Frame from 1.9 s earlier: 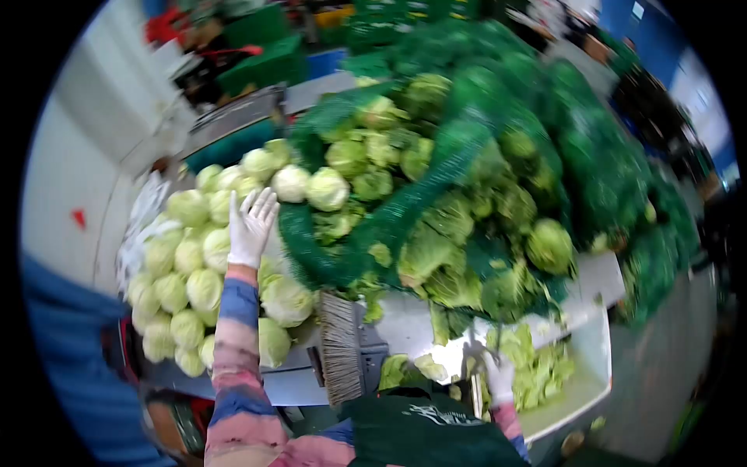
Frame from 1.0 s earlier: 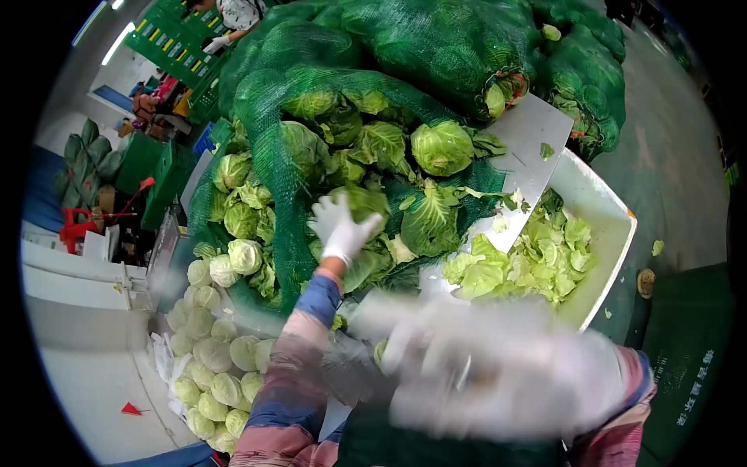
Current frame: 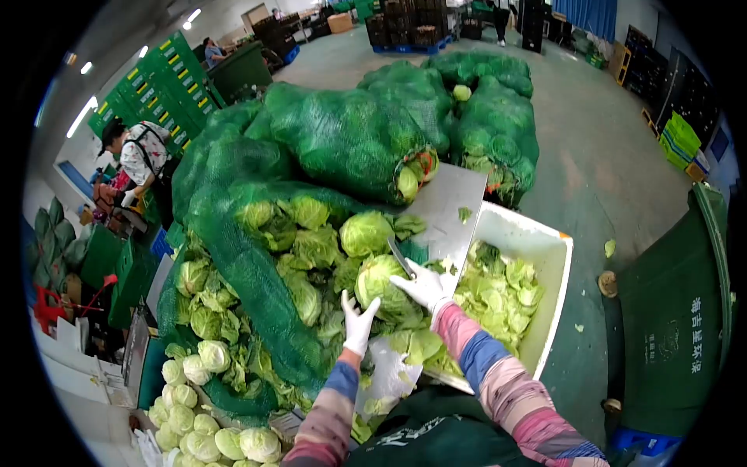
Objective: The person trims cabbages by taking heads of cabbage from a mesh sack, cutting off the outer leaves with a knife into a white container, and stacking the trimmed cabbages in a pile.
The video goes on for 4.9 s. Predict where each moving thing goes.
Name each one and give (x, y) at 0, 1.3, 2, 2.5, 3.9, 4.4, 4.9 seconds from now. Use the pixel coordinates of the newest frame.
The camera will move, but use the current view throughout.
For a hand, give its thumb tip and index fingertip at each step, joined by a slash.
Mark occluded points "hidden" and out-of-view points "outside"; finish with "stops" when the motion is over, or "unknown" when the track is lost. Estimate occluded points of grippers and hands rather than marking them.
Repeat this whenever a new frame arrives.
large green cabbage: (386, 287) (419, 325) (417, 330) (419, 331) (418, 330) (425, 323) (407, 326)
small knife with wooden handle: (400, 259) hidden hidden (446, 310) (446, 284) (460, 296) hidden
left hand: (379, 301)/(350, 285) (431, 327)/(399, 294) (411, 331)/(393, 303) (388, 309)/(385, 286) (412, 342)/(386, 310) (429, 327)/(392, 305) (417, 338)/(376, 315)
right hand: (391, 281)/(409, 257) (449, 325)/(450, 317) (444, 325)/(436, 303) (447, 326)/(444, 304) (445, 298)/(450, 292) (452, 313)/(466, 284) (465, 310)/(470, 304)

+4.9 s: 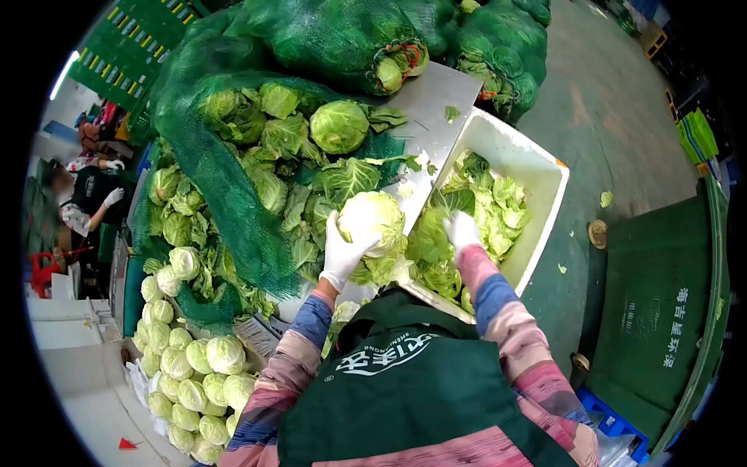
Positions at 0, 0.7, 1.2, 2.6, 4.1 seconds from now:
large green cabbage: (371, 223) (387, 224) (381, 224) (392, 222) (378, 240)
small knife with wooden handle: hidden hidden hidden (417, 197) (446, 207)
left hand: (379, 237)/(338, 208) (402, 253)/(364, 206) (393, 250)/(348, 214) (383, 239)/(360, 181) (383, 276)/(346, 221)
right hand: (439, 214)/(447, 209) (400, 199)/(407, 194) (394, 228)/(419, 194) (415, 203)/(418, 196) (442, 202)/(454, 189)

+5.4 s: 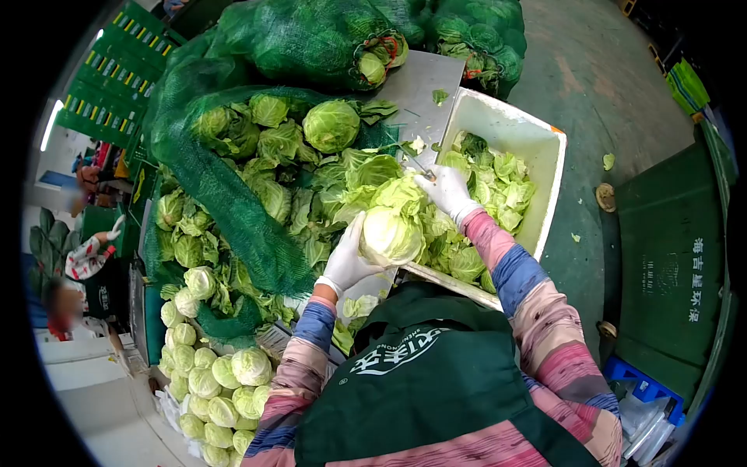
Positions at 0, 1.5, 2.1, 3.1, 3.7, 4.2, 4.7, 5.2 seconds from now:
large green cabbage: (391, 233) (364, 231) (320, 262) (321, 265) (275, 252) (164, 327) (173, 379) (155, 349)
green cabbage: (271, 200) (271, 200) (271, 200) (271, 200) (271, 200) (271, 200) (271, 200) (263, 185)
small knife with wooden handle: (418, 166) (404, 222) (402, 200) (379, 203) (372, 256) (391, 246) (404, 239) (414, 233)
left hand: (383, 268)/(362, 211) (362, 240)/(339, 220) (310, 250)/(340, 229) (331, 262)/(358, 240) (275, 262)/(307, 227) (159, 342)/(169, 325) (177, 377)/(165, 386) (258, 172)/(255, 165)
right hand: (412, 179)/(418, 177) (397, 236)/(397, 213) (385, 216)/(382, 184) (363, 220)/(365, 216) (363, 258)/(360, 244) (446, 233)/(449, 232) (404, 251)/(409, 250) (410, 225)/(413, 223)

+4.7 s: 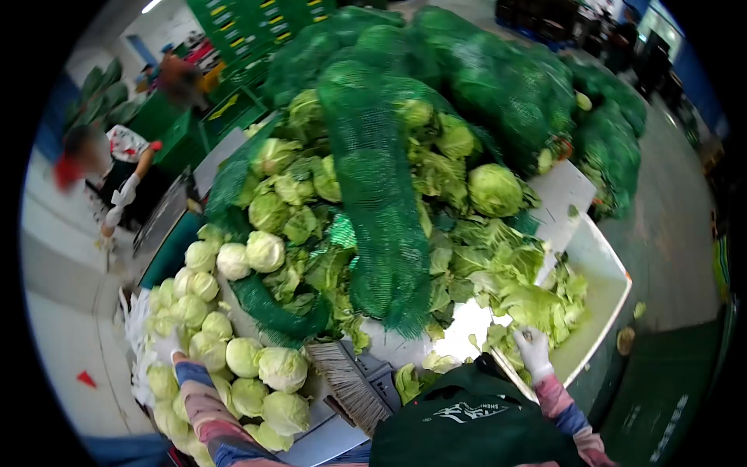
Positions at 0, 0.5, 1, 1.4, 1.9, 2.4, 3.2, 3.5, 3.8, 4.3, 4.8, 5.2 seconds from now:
large green cabbage: (167, 326) (203, 316) hidden hidden hidden hidden hidden hidden hidden hidden hidden hidden
green cabbage: (421, 215) (417, 207) (432, 236) (483, 234) (483, 295) (493, 303) (480, 334) (488, 324) (487, 325) (480, 330) (494, 311) (496, 310)
small knife with wooden handle: (518, 323) (513, 319) (548, 318) (546, 264) (529, 280) (530, 264) (545, 313) (506, 330) (506, 326) (510, 304) (521, 301) (525, 301)
left hand: (174, 326)/(152, 326) (440, 198)/(435, 188) (437, 217)/(409, 209) (498, 260)/(466, 225) (477, 304)/(467, 298) (509, 322)/(499, 292) (497, 356)/(479, 307) (508, 342)/(490, 303) (509, 340)/(489, 302) (497, 348)/(486, 309) (509, 338)/(503, 289) (515, 335)/(504, 294)
right hand: (515, 334)/(515, 334) (516, 311)/(514, 309) (553, 309)/(551, 305) (539, 264)/(542, 255) (522, 286)/(523, 276) (521, 285)/(529, 280) (545, 319)/(549, 310) (515, 350)/(520, 346) (515, 348)/(520, 343) (509, 319)/(508, 320) (522, 314)/(531, 296) (525, 306)/(527, 290)

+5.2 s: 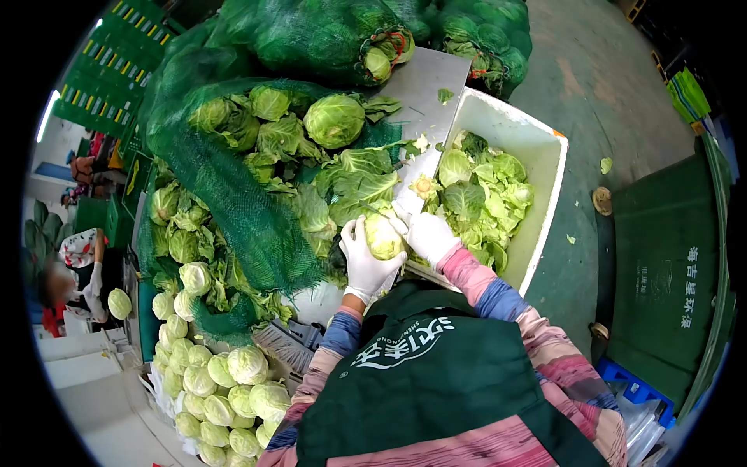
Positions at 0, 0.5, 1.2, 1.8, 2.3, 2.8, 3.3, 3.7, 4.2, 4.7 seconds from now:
green cabbage: (383, 235) (372, 247) (384, 242) (382, 230) (363, 242) (366, 244) (370, 242) (361, 241) (373, 246) (376, 246)
small knife with wooden handle: (394, 215) (416, 218) (418, 194) (392, 223) (453, 185) (401, 217) (386, 205) (366, 226) (420, 200) (368, 236)
left hand: (400, 255)/(361, 219) (384, 272)/(342, 240) (376, 268)/(343, 227) (401, 245)/(359, 214) (364, 246)/(343, 233) (365, 253)/(340, 236) (367, 264)/(326, 233) (381, 257)/(332, 236) (387, 266)/(340, 236) (391, 272)/(347, 230)
right hand: (393, 222)/(396, 202) (400, 223)/(420, 192) (414, 205)/(421, 190) (400, 235)/(406, 212) (449, 200)/(461, 189) (391, 234)/(393, 218) (378, 230)/(392, 224) (375, 240)/(387, 222) (423, 202)/(423, 196) (386, 244)/(380, 208)

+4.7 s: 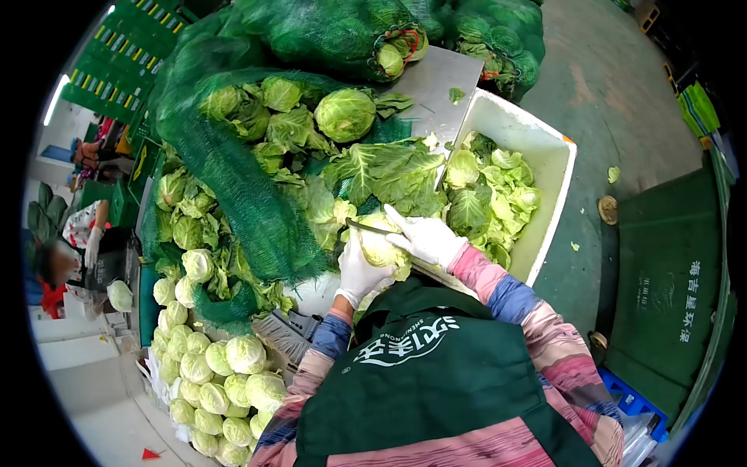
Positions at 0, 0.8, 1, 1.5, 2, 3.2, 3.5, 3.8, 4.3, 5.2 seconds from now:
green cabbage: (381, 241) (384, 246) (381, 236) (389, 242) (368, 251) (342, 226) (333, 227) (337, 242) (317, 247) (352, 260)
small knife with wooden handle: (373, 230) (388, 224) (387, 225) (404, 212) (407, 230) (446, 189) (419, 221) (386, 199) (436, 199) (386, 220)
left hand: (394, 268)/(352, 224) (378, 276)/(353, 226) (396, 257)/(355, 221) (402, 264)/(364, 228) (381, 271)/(342, 243) (304, 237)/(347, 214) (376, 248)/(355, 220) (377, 259)/(362, 223) (318, 254)/(340, 232) (312, 234)/(349, 229)
right hand: (391, 239)/(387, 203) (399, 241)/(402, 218) (402, 240)/(408, 218) (409, 222)/(409, 203) (396, 241)/(425, 202) (435, 193)/(438, 187) (389, 239)/(404, 178) (375, 226)/(378, 211) (417, 207)/(421, 179) (375, 245)/(380, 227)

